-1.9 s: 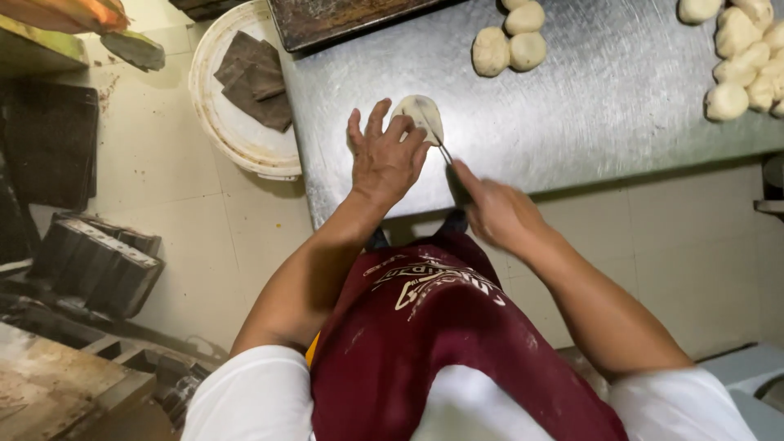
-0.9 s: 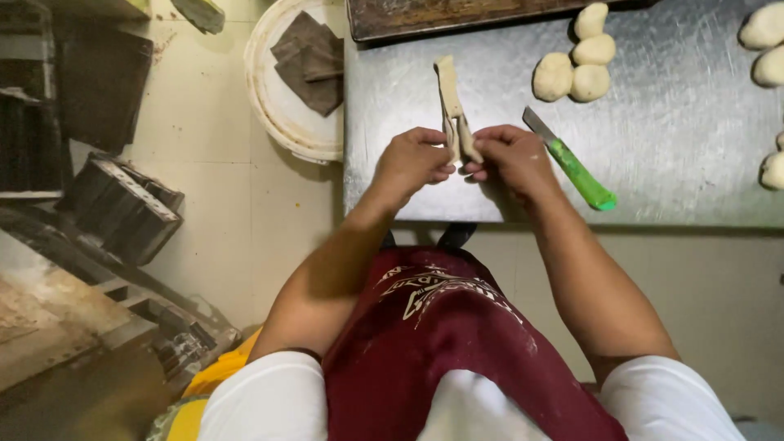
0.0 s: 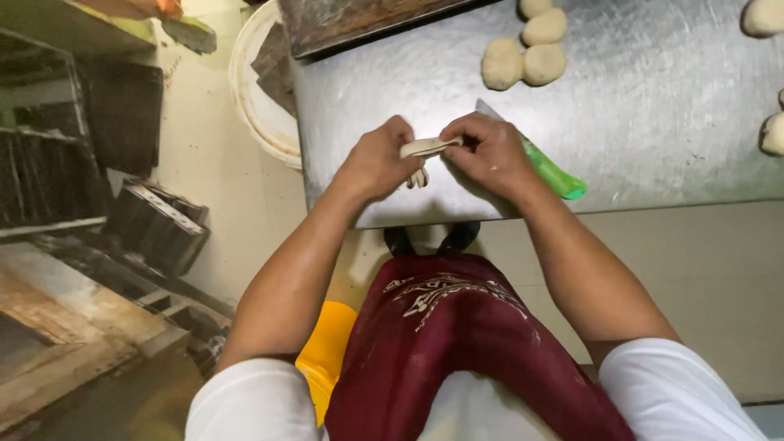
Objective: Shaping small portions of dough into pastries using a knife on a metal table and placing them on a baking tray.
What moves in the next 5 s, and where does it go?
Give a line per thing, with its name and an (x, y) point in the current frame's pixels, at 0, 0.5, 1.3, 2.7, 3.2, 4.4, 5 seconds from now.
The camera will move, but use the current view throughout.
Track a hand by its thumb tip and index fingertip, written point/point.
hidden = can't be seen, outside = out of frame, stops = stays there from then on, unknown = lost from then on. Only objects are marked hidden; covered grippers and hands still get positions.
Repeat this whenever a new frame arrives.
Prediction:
green-handled knife: (533, 154) (533, 154) (533, 154) (533, 154) (533, 154) (518, 152) (413, 159)
pale dough portion: (423, 152) (465, 102) outside outside outside stops
pale dough portion: (534, 5) (534, 5) (534, 5) outside (481, 40) (414, 123) (408, 126)
left hand: (421, 158)/(415, 142) (461, 97)/(451, 75) outside outside outside (455, 173)/(427, 118) (395, 172)/(396, 141)
right hand: (448, 150)/(447, 138) (487, 115)/(489, 88) outside outside (482, 49)/(484, 28) (534, 193)/(532, 142) (417, 194)/(410, 141)

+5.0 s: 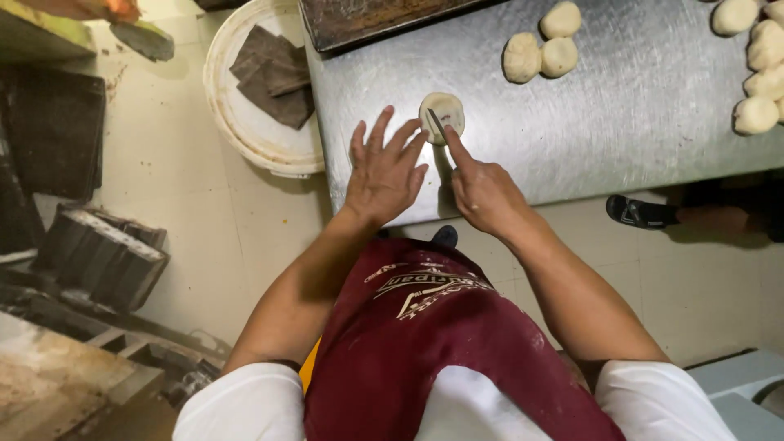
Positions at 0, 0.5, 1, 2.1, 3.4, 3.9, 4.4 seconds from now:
green-handled knife: (450, 149) (468, 189) (485, 163) (572, 99) stops
pale dough portion: (441, 118) (440, 117) (444, 113) (432, 115) (451, 114) outside outside
left hand: (424, 166)/(425, 134) (429, 162)/(421, 134) (449, 132)/(444, 126) (443, 154)/(423, 148) (453, 109)/(436, 71) outside outside
right hand: (460, 183)/(449, 131) (483, 220)/(469, 173) (509, 189)/(486, 145) (453, 146)/(452, 144) (481, 120)/(482, 91) outside outside

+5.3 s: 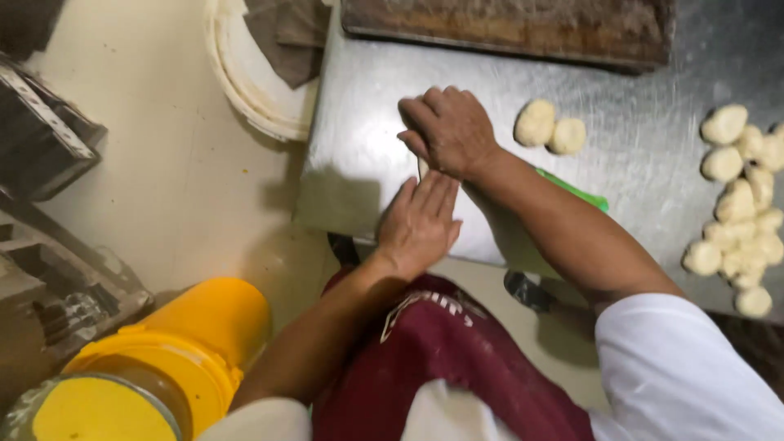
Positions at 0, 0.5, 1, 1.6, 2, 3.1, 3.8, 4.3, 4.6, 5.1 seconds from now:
green-handled knife: (559, 186) (559, 197) (476, 212) (453, 246) (463, 190) (575, 214) stops
pale dough portion: (428, 162) (455, 173) (456, 174) (447, 171) (451, 163) (438, 148) (438, 170) (462, 198) (474, 170) outside
left hand: (462, 217)/(461, 178) (479, 231)/(468, 172) (418, 191)/(418, 158) (418, 208)/(422, 177) (452, 210)/(451, 186) (423, 195)/(418, 173) (432, 190)/(419, 141) (446, 188)/(437, 159) (463, 155)/(460, 138) outside
right hand: (402, 131)/(402, 101) (569, 224)/(566, 205) (487, 267)/(494, 204) (463, 298)/(460, 242) (474, 235)/(466, 183) (460, 193)/(460, 182) (453, 148)/(455, 143) (476, 213)/(482, 203) (481, 190)/(489, 175) (503, 1)/outside

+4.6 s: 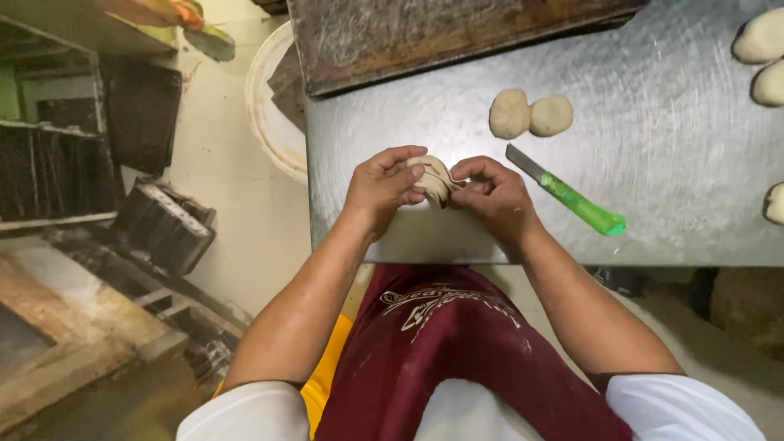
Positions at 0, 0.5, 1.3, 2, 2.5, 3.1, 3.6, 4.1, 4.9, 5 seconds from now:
green-handled knife: (565, 194) (565, 194) (565, 194) (554, 177) (547, 166) (456, 219) (477, 251) (485, 231) (567, 194) (567, 194)
pale dough portion: (431, 179) outside outside stops
pale dough portion: (550, 115) (550, 115) (552, 110) (426, 176) (433, 162) (434, 182) (431, 187) (440, 183) (424, 163) (423, 165)
left hand: (422, 167)/(421, 151) outside (484, 24)/outside (464, 218)/(450, 189) (469, 218)/(442, 166) (421, 227)/(412, 196) (428, 229)/(417, 201) (451, 203)/(446, 196) (417, 201)/(404, 182) (432, 206)/(409, 190)
right hand: (453, 194)/(458, 178) (424, 19)/outside (553, 110)/(553, 82) (412, 162)/(419, 141) (531, 179)/(527, 163) (461, 261)/(451, 211) (485, 284)/(469, 241) (504, 256)/(475, 214) (460, 188)/(460, 173) (456, 197)/(455, 184)

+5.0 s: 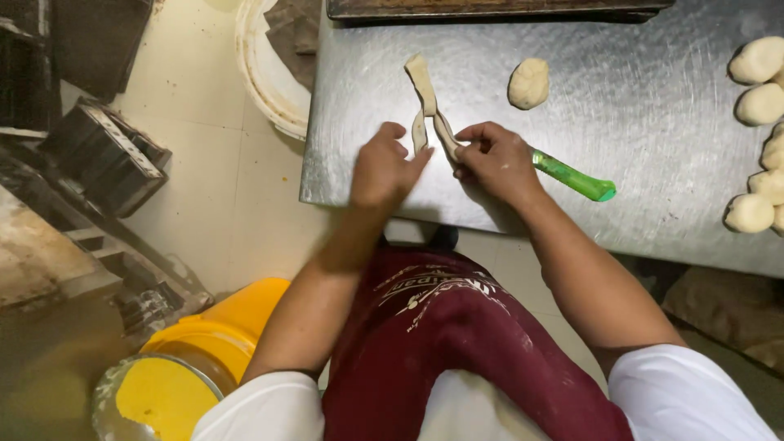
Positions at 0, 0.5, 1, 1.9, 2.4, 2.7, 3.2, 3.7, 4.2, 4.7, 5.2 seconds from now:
green-handled knife: (557, 170) (557, 170) (557, 170) (557, 170) (557, 170) (557, 170) (557, 170) (552, 175) (546, 180) (456, 143) (475, 158)
pale dough portion: (429, 110) (427, 124) (428, 128) (472, 55) outside outside stops
pale dough portion: (529, 83) (529, 83) (529, 83) (529, 83) (529, 83) (529, 83) (457, 127) (452, 128) (460, 133) (456, 121) (454, 124)
left hand: (431, 155)/(407, 138) (433, 176)/(417, 163) (443, 161)/(407, 119) (468, 31)/(468, 15) outside outside (439, 175)/(436, 141) (483, 194)/(479, 147) (461, 174)/(451, 116) (440, 175)/(441, 138) (459, 175)/(451, 145)
right hand: (455, 151)/(455, 139) (439, 173)/(439, 165) (439, 86)/(431, 77) (482, 87)/(496, 65) outside (569, 38)/(566, 40) (465, 137)/(467, 139) (412, 85)/(409, 64) (546, 214)/(553, 165) (450, 191)/(457, 137) (470, 205)/(477, 150)

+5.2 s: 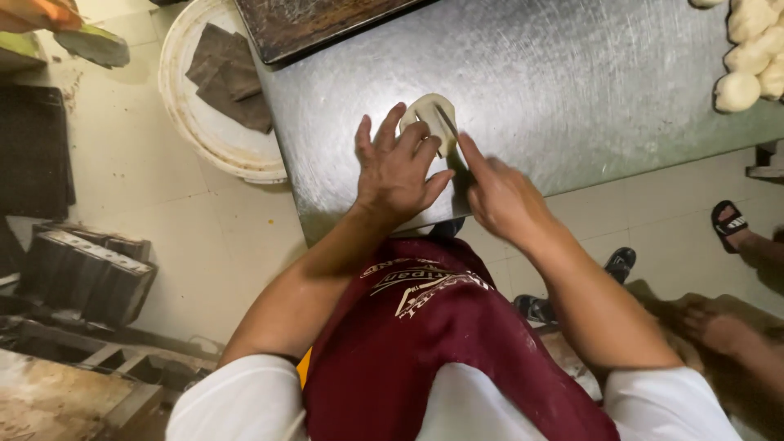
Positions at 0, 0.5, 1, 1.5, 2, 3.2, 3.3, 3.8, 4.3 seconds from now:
green-handled knife: (459, 147) (509, 167) (540, 92) stops
pale dough portion: (429, 124) (435, 111) (421, 100) (422, 111) (435, 125) outside outside outside outside
left hand: (452, 171)/(432, 145) (419, 100)/(414, 101) (420, 146)/(398, 125) (444, 168)/(418, 172) (437, 126)/(419, 112) outside outside outside (777, 42)/outside
right hand: (475, 195)/(461, 139) (548, 204)/(512, 159) (461, 134)/(453, 117) (462, 159)/(450, 147) (469, 96)/(458, 91) outside outside outside outside

